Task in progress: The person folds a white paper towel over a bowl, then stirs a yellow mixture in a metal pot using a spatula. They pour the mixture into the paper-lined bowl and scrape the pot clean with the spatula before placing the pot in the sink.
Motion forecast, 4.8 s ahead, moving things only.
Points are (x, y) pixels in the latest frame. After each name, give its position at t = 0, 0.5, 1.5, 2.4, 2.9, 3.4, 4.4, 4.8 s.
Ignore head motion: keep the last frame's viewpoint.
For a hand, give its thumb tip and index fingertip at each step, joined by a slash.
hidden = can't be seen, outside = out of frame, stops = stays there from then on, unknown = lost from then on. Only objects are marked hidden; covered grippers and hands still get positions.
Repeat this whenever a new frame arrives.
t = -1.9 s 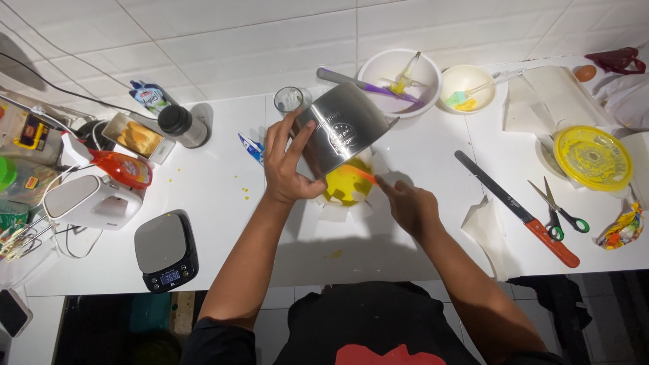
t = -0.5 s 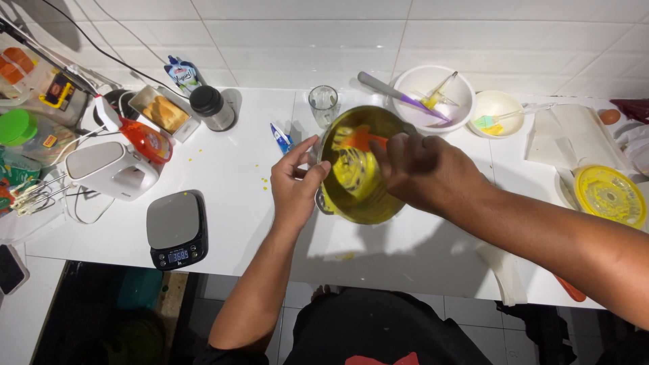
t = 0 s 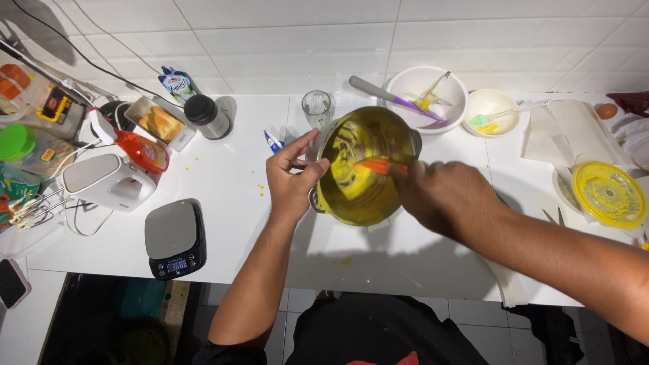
metal pot: (363, 166) (364, 164) (357, 140) (371, 137) (382, 133) (372, 152) (290, 142) (306, 163)
orange spatula: (387, 166) (395, 160) (366, 159) (382, 146) (376, 156) (366, 175) (384, 182) (386, 194)
left hand: (326, 165)/(316, 134) (315, 168)/(314, 133) (313, 156)/(297, 121) (330, 160)/(312, 114) (355, 156)/(330, 115) (352, 179)/(323, 141) (255, 176)/(246, 152) (264, 175)/(271, 163)
right hand: (411, 182)/(402, 168) (432, 191)/(409, 149) (393, 184)/(389, 170) (401, 177)/(397, 153) (395, 178)/(391, 181) (382, 187)/(362, 181) (413, 213)/(398, 192) (411, 212)/(399, 196)

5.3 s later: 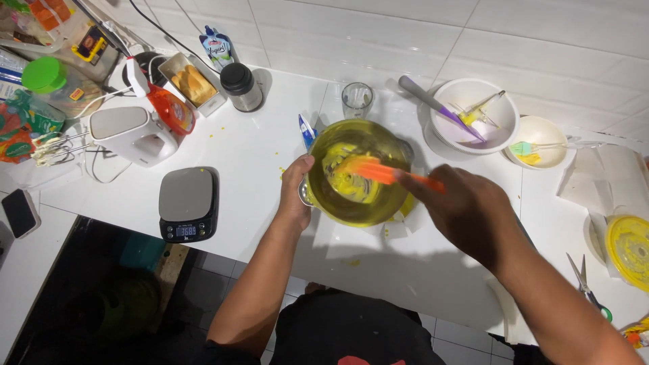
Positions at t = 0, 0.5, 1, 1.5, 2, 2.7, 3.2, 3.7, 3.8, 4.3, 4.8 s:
metal pot: (359, 172) (349, 190) (373, 191) (382, 180) (398, 178) (394, 164) (383, 149) (375, 146) (379, 160) (394, 170) (403, 169)
orange spatula: (389, 174) (366, 180) (380, 145) (410, 175) (409, 153) (420, 165) (411, 148) (411, 140) (398, 138) (423, 151) (408, 168)
left hand: (313, 156)/(322, 154) (316, 162)/(320, 164) (335, 158)/(342, 168) (347, 157)/(339, 142) (360, 163)/(351, 133) (345, 202)/(322, 139) (371, 208)/(315, 143) (320, 177)/(307, 124) (320, 179)/(316, 124) (333, 193)/(332, 126) (340, 192)/(336, 122)
right hand: (432, 194)/(404, 178) (402, 190)/(385, 180) (419, 154)/(390, 141) (468, 184)/(430, 161) (450, 190)/(416, 153) (450, 222)/(439, 170) (406, 202)/(420, 155) (432, 199)/(425, 146) (424, 198)/(405, 146) (440, 176)/(450, 160) (434, 198)/(422, 169)

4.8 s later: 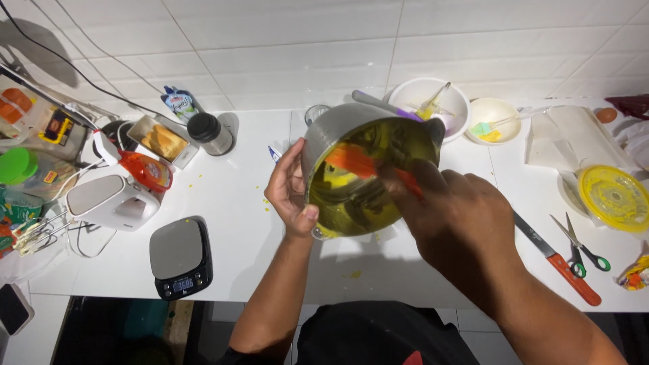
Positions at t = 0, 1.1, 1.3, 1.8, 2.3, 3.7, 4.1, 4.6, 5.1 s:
metal pot: (367, 169) (364, 158) (366, 158) (364, 166) (369, 163) (372, 165) (328, 164) (260, 200) (317, 200)
orange spatula: (371, 167) (376, 174) (378, 182) (377, 184) (364, 186) (374, 198) (367, 194) (383, 192) (395, 190)
left hand: (313, 205)/(297, 142) (300, 185)/(293, 132) (302, 186)/(294, 132) (298, 203)/(293, 137) (311, 203)/(295, 140) (352, 185)/(319, 153) (300, 194)/(259, 182) (227, 236)/(210, 221) (281, 237)/(246, 202)
right hand: (402, 189)/(384, 166) (414, 212)/(390, 178) (420, 213)/(395, 180) (422, 226)/(390, 184) (404, 219)/(379, 194) (394, 205)/(395, 231) (406, 208)/(384, 200) (416, 216)/(398, 197) (424, 216)/(412, 199)

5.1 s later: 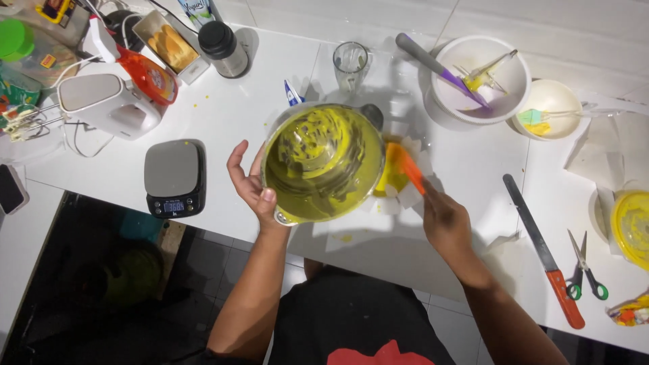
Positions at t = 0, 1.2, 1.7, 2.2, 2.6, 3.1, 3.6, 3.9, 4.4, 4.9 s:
metal pot: (323, 162) (444, 358) outside outside outside outside outside stops
orange spatula: (411, 168) outside stops
yellow round lid: (633, 226) (633, 226) (633, 226) (637, 223) outside outside outside outside outside outside
left hand: (275, 194)/(246, 148) (422, 280)/(427, 267) (595, 321)/(600, 323) (608, 218)/(596, 215) outside outside outside outside outside outside
right hand: (434, 203)/(426, 183) outside/(498, 323) outside outside outside outside outside outside outside outside

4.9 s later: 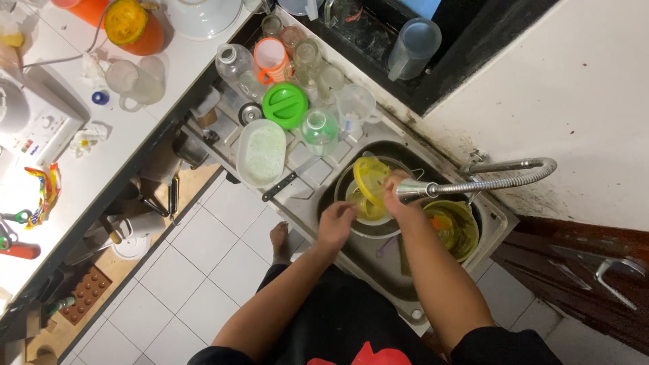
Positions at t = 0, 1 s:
left hand: (356, 207)/(356, 205) (390, 180)/(394, 187)
right hand: (392, 172)/(398, 184) (390, 158)/(386, 170)

